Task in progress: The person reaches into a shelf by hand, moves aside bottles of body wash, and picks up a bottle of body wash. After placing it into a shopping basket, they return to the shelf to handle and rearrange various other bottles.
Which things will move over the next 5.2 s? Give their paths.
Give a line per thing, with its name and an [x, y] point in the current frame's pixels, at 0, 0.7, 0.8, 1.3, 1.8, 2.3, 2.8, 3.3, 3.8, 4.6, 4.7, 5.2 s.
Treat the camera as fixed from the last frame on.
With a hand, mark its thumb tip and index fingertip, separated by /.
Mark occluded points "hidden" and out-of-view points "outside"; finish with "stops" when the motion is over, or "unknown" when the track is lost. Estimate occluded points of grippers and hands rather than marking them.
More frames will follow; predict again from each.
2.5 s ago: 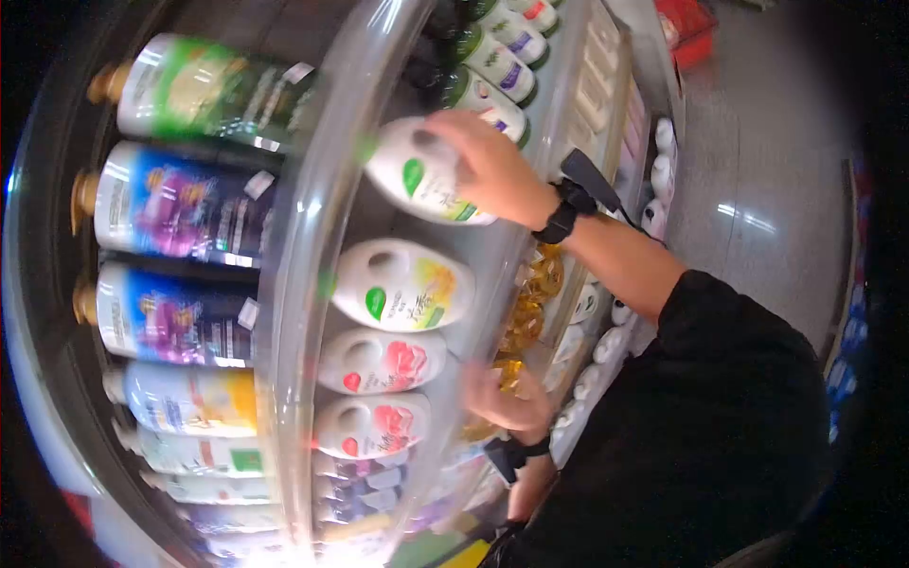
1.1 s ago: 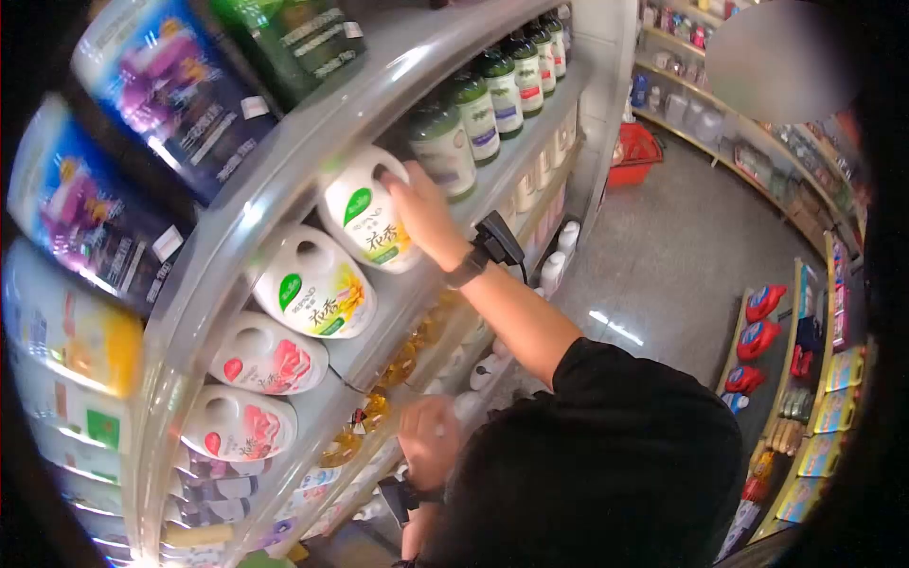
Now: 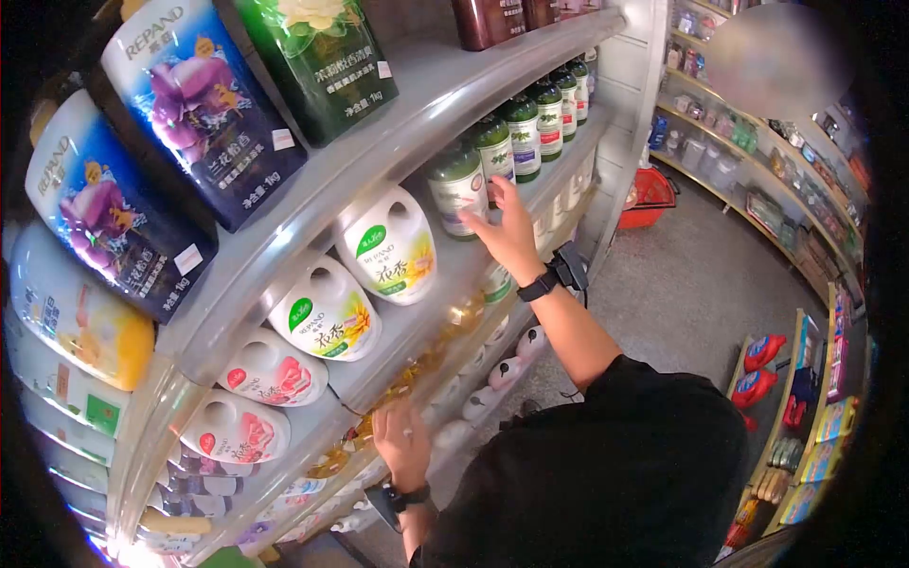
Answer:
green pump bottle with white and green label: [457, 187] [454, 190] [454, 189] [451, 196] [445, 202] [453, 212] stops
left hand: [411, 412]/[408, 406] [473, 388]/[470, 383] [475, 390]/[472, 384] [464, 414]/[460, 407] [456, 414]/[453, 410] [440, 419]/[434, 411] [419, 440]/[413, 435] [411, 446]/[406, 439] [247, 508]/[234, 509] [201, 499]/[181, 500] [202, 500]/[180, 504] [424, 468]/[418, 464]
right hand: [463, 215]/[492, 178] [458, 221]/[482, 175] [455, 223]/[482, 175] [451, 230]/[474, 189] [458, 237]/[482, 190] [486, 175]/[512, 140] [485, 177]/[510, 145] [477, 183]/[507, 147] [499, 180]/[510, 148] [516, 205]/[521, 187] [517, 210]/[520, 192] [620, 256]/[623, 246]

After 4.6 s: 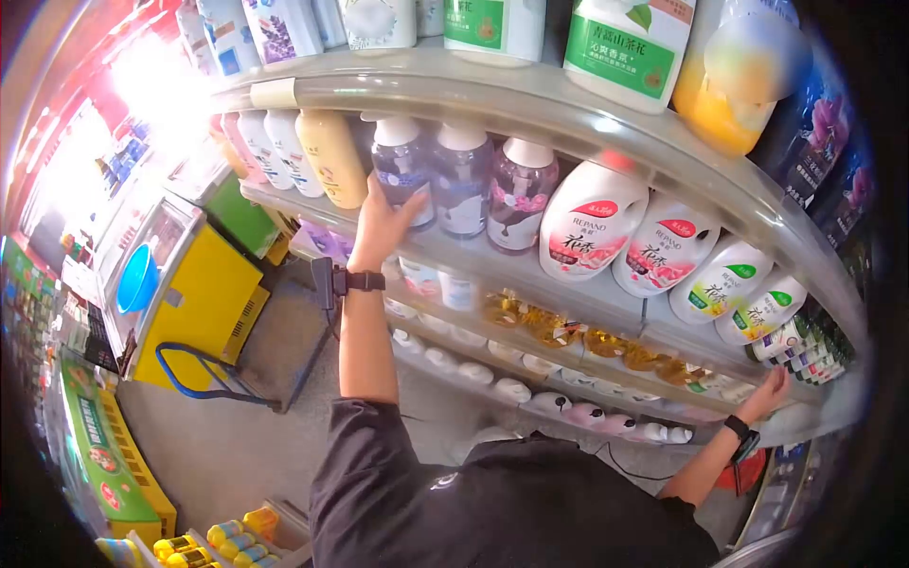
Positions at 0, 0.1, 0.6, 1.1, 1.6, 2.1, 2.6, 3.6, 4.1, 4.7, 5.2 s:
left hand: [422, 195]/[387, 165] [421, 197]/[379, 165] [568, 410]/[569, 403] [628, 505]/[633, 498] [581, 505]/[580, 496] [420, 493]/[421, 485] [499, 478]/[498, 475] [676, 473]/[676, 466] [765, 370]/[766, 339] stops
right hand: [776, 371]/[785, 367] [776, 374]/[784, 369] [752, 464]/[757, 463] [669, 554]/[672, 551] [673, 450]/[673, 444] [534, 444]/[532, 441] [641, 483]/[643, 477] [803, 355]/[818, 335] [800, 354]/[816, 339] [817, 357]/[830, 357] [803, 352]/[830, 353]

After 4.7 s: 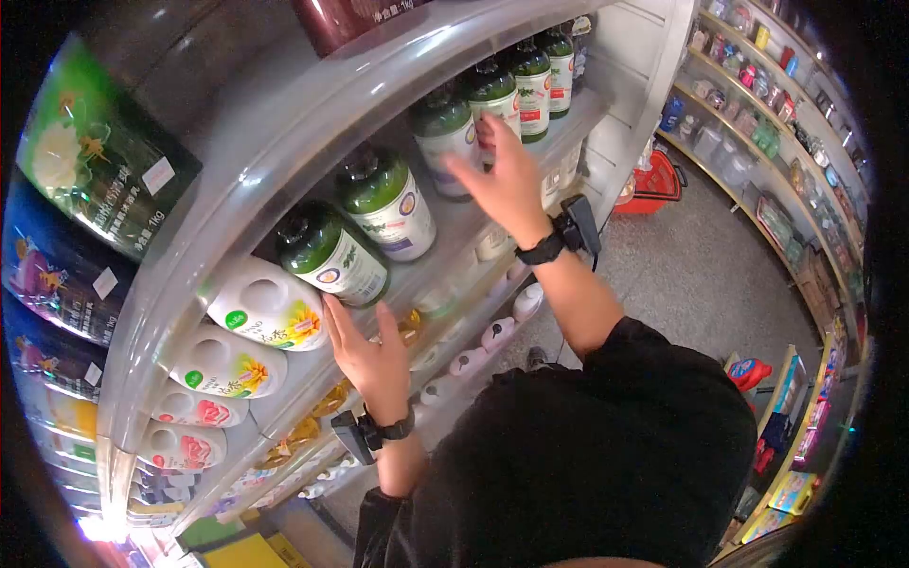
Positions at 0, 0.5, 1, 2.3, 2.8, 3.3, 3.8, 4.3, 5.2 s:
green pump bottle with white and blue-violet label: [446, 142] [444, 134] [449, 147] [444, 168] stops
green pump bottle with white and red label: [494, 105] [494, 105] [494, 105] [484, 147] [490, 133] stops
green pump bottle with white and red label: [530, 92] [530, 92] [530, 92] [530, 92] [527, 101] [520, 120] [528, 104] stops
green pump bottle with white and red label: [557, 75] [557, 75] [557, 75] [557, 75] [557, 75] [557, 75] [555, 84] [554, 96] [559, 81]
dark purple bottle with silver cap and tag: [581, 50] [581, 50] [581, 50] [581, 50] [581, 50] [581, 50] hidden hidden [593, 64]
right hand: [449, 162]/[488, 113] [439, 178]/[477, 113] [443, 117]/[474, 72] [464, 64]/[477, 51] [526, 35]/[542, 18] [500, 55]/[523, 50] [543, 22]/[558, 9] [541, 36]/[557, 29] [565, 40]/[577, 21]

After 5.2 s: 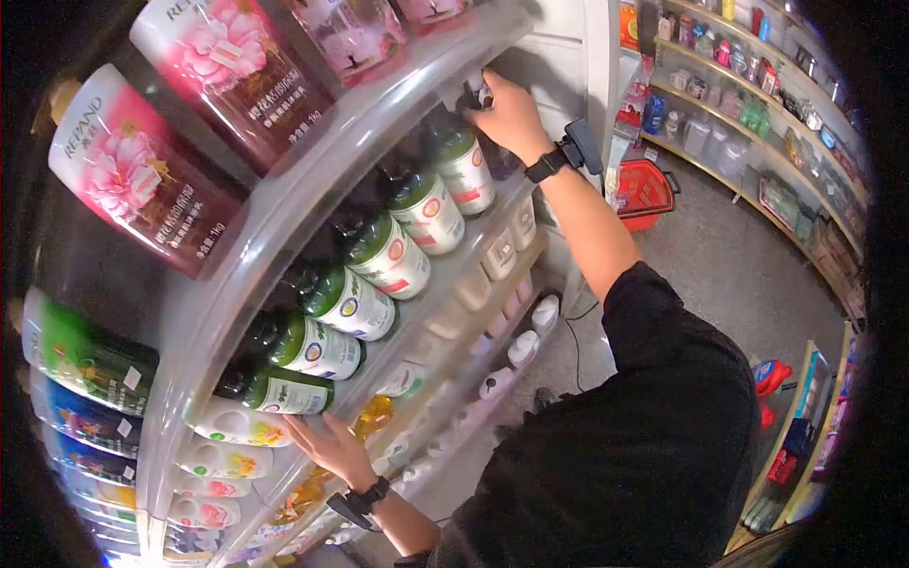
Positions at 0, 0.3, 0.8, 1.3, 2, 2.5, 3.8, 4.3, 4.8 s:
dark purple bottle with silver cap and tag: [493, 139] [495, 141] [485, 151] [485, 151] [485, 151] [485, 151] [485, 151] [492, 129] [501, 121]
left hand: [325, 416]/[283, 412] [316, 416]/[283, 410] [329, 455]/[301, 446] outside/[345, 561] outside outside [357, 442]/[320, 424] [340, 408]/[314, 395] [339, 390]/[313, 383]
right hand: [465, 112]/[479, 79] [469, 102]/[478, 87] [492, 109]/[507, 99] unknown

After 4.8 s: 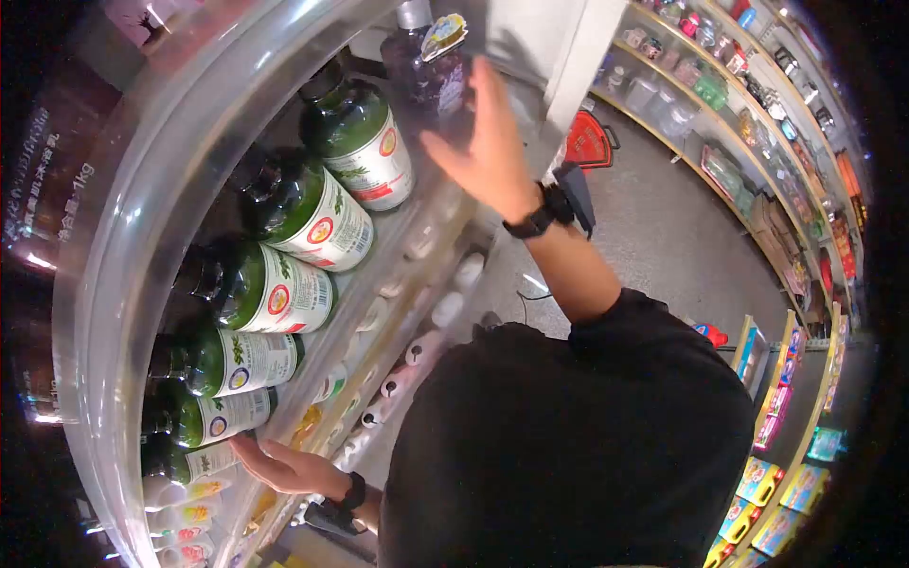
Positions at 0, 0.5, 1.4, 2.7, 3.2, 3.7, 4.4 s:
green pump bottle with white and red label: [273, 290] [273, 290] [273, 290] [273, 290] [273, 290] [260, 323] [231, 361]
green pump bottle with white and red label: [313, 213] [313, 213] [305, 204] [207, 295] stops
right hand: [430, 137]/[481, 61] [360, 190]/[393, 95] [327, 260]/[342, 164] unknown

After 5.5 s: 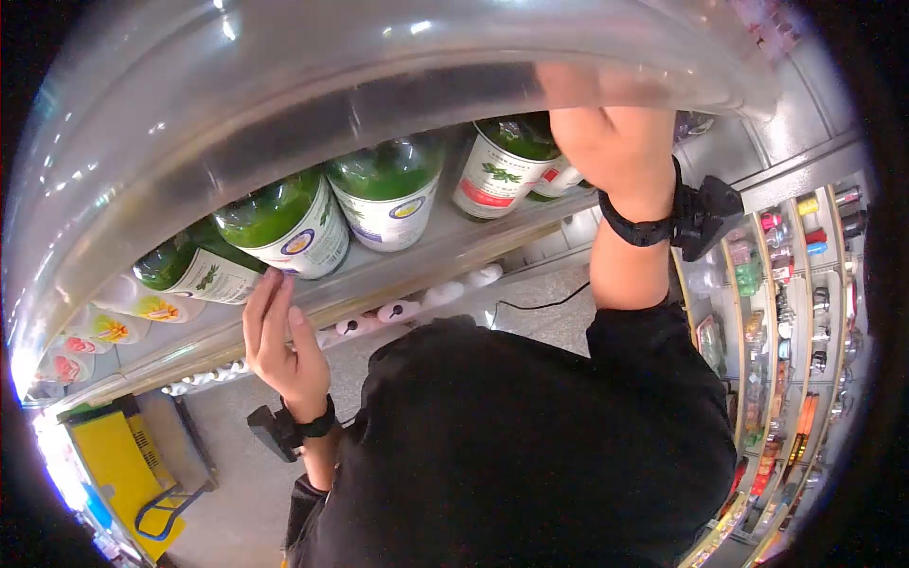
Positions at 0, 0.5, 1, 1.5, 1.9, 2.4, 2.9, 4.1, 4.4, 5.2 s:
white body wash jug with green cap and yellow flower label: [146, 301] [146, 301] [146, 301] [146, 301] [146, 301] [146, 301] [146, 301] [146, 301] [129, 292] [147, 276]
green pump bottle with white and green label: [202, 270] [202, 270] [202, 270] [202, 270] [202, 270] [202, 270] [206, 252] [340, 176] stops
green pump bottle with white and purple label: [284, 224] [284, 224] [284, 224] [285, 204] [306, 190] [319, 204] [303, 217] stops
green pump bottle with white and blue-violet label: [386, 187] [390, 196] [409, 178] [406, 184] [409, 186] [400, 181] stops
left hand: [290, 310]/[284, 278] [294, 308]/[290, 279] [316, 301]/[235, 275] [329, 191]/[164, 160] [342, 174]/[263, 83] [378, 210]/[234, 146] [242, 284]/[162, 289] [184, 347]/[166, 337] [164, 330]/[128, 316] [172, 328]/[117, 310]
right hand: [530, 84]/[540, 34] [378, 86]/[395, 43] [438, 84]/[431, 22] [405, 69]/[424, 15] [434, 87]/[418, 34] [430, 102]/[418, 49] [427, 396]/[410, 400] [104, 324]/[69, 285] [107, 268]/[79, 242] [110, 273]/[92, 263]

